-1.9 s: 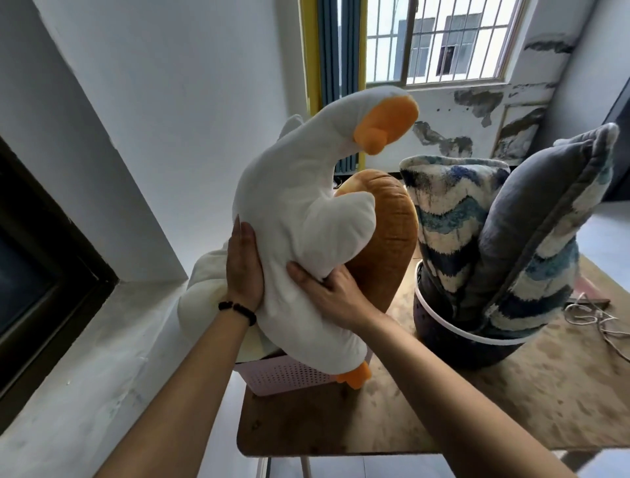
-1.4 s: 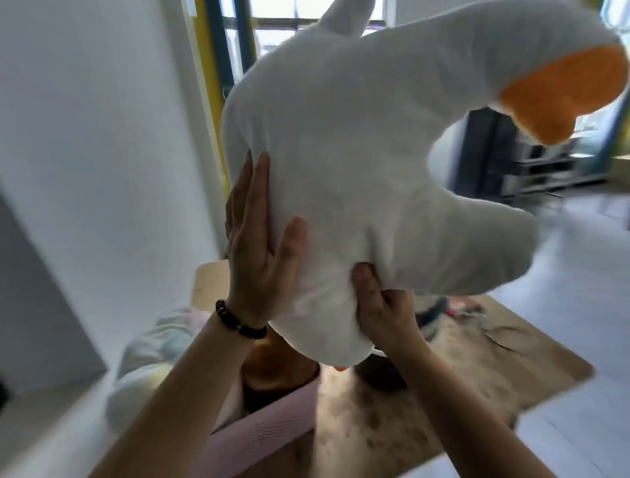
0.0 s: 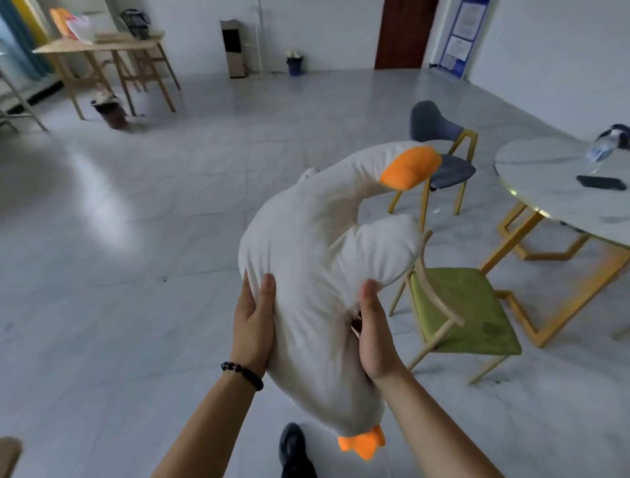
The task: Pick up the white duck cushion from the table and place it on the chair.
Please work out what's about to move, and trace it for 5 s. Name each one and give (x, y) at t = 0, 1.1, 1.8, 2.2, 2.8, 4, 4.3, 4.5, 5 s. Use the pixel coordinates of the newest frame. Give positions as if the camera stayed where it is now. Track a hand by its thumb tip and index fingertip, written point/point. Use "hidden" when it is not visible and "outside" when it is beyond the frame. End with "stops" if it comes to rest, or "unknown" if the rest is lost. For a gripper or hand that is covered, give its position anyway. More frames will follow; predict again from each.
white duck plush cushion: (307, 271) (409, 80) (472, 82) (467, 111) (443, 141) (436, 135) (438, 136) (434, 132) (439, 129)
left hand: (269, 273)/(264, 259) (395, 68)/(396, 77) (463, 74)/(465, 81) (450, 115)/(454, 113) (433, 134)/(430, 134) (442, 130)/(443, 125) (441, 131)/(446, 126) (448, 144)/(454, 141) (438, 146)/(443, 139)
right hand: (356, 279)/(331, 289) (412, 79)/(420, 91) (455, 94)/(475, 94) (454, 122)/(472, 121) (436, 152)/(453, 162) (429, 144)/(438, 153) (426, 149)/(438, 156) (424, 152)/(436, 155) (450, 149)/(456, 153)

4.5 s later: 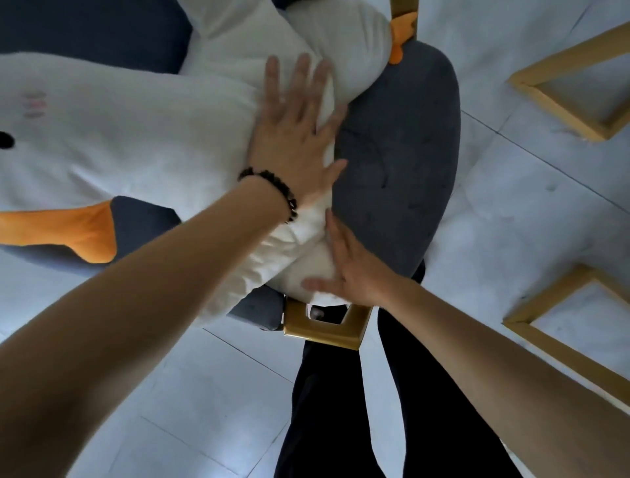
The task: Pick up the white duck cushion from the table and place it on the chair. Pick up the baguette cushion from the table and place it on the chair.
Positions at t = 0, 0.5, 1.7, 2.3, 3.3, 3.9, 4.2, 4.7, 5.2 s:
white duck plush cushion: (236, 143) (249, 139) (260, 156) stops
left hand: (344, 153)/(344, 91) (322, 223)/(310, 163) (272, 182)/(242, 130) (199, 399)/(108, 264) unknown
right hand: (301, 279)/(328, 207) (360, 148)/(378, 115) (312, 285)/(325, 230) (462, 312)/(484, 215) outside outside outside outside outside

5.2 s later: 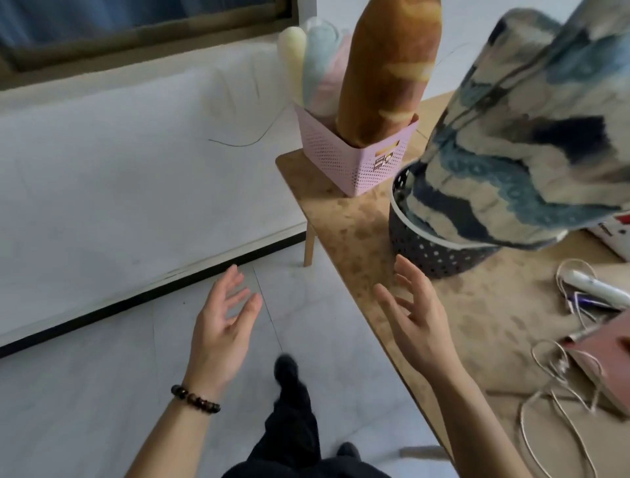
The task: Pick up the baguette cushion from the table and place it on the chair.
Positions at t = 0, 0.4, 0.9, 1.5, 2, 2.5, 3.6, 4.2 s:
brown baguette cushion: (389, 69) (389, 69) (433, 111) (499, 25) (385, 127) outside hidden outside
left hand: (257, 297)/(237, 266) (293, 172)/(287, 159) (351, 82)/(363, 85) outside (303, 44)/(361, 13) outside unknown
right hand: (379, 288)/(396, 255) (355, 176)/(380, 162) (350, 103)/(402, 92) outside (256, 71)/(328, 133) outside unknown

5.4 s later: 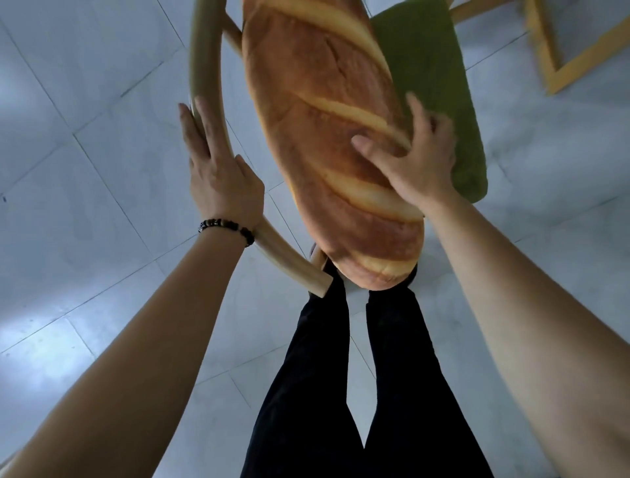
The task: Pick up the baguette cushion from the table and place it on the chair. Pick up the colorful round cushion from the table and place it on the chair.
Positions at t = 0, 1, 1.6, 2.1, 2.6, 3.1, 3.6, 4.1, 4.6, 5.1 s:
brown baguette cushion: (330, 128) (336, 131) hidden hidden (336, 155) stops
left hand: (231, 166)/(196, 101) (374, 81)/(362, 28) unknown
right hand: (356, 137)/(402, 102) (334, 181)/(395, 145) unknown

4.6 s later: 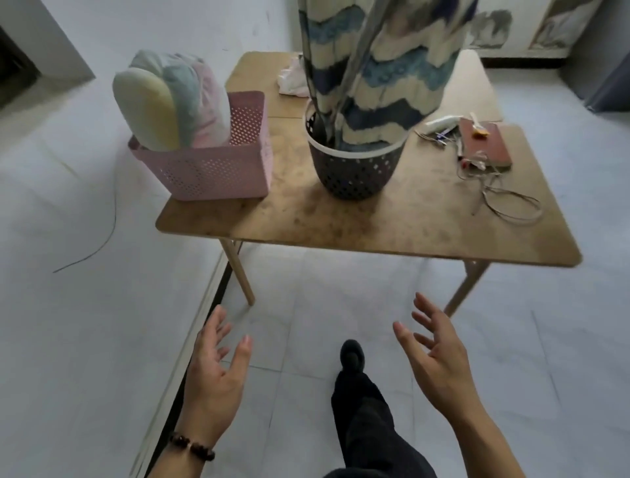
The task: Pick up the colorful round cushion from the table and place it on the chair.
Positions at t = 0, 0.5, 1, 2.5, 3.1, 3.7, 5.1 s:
pastel striped round cushion: (175, 108) (175, 108) (170, 99) outside hidden hidden hidden
left hand: (246, 335)/(220, 302) (171, 171)/(139, 156) (122, 97)/(139, 107) outside unknown
right hand: (398, 326)/(416, 290) (264, 128)/(273, 108) (149, 129)/(195, 93) unknown

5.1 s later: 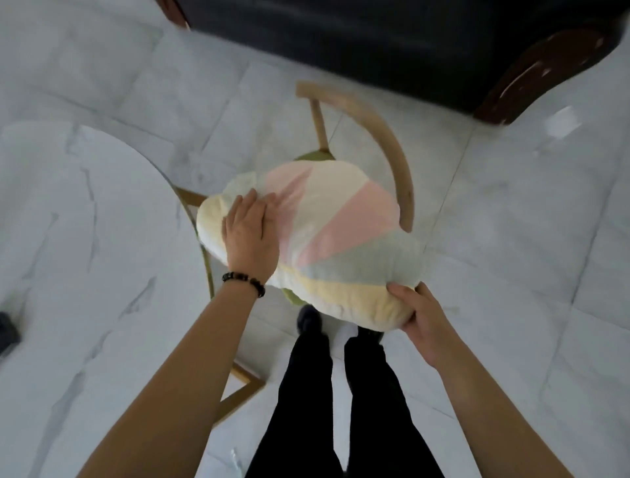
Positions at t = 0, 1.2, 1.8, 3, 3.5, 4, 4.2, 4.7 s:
pastel striped round cushion: (315, 237) (333, 174) (327, 167) (333, 169) (328, 167) (338, 167) (330, 163) (326, 164)
left hand: (267, 207)/(268, 196) (297, 154)/(274, 155) (274, 164)/(278, 171) (341, 200)/(314, 216) (378, 229)/(334, 230) (327, 204)/(319, 216) (343, 212)/(324, 219) (328, 236)/(307, 225)
right hand: (385, 289)/(388, 274) (337, 229)/(379, 219) (337, 231)/(384, 215) (288, 186)/(279, 165) (305, 181)/(292, 161) (286, 178)/(278, 159) (298, 171)/(286, 149) (329, 146)/(329, 111)

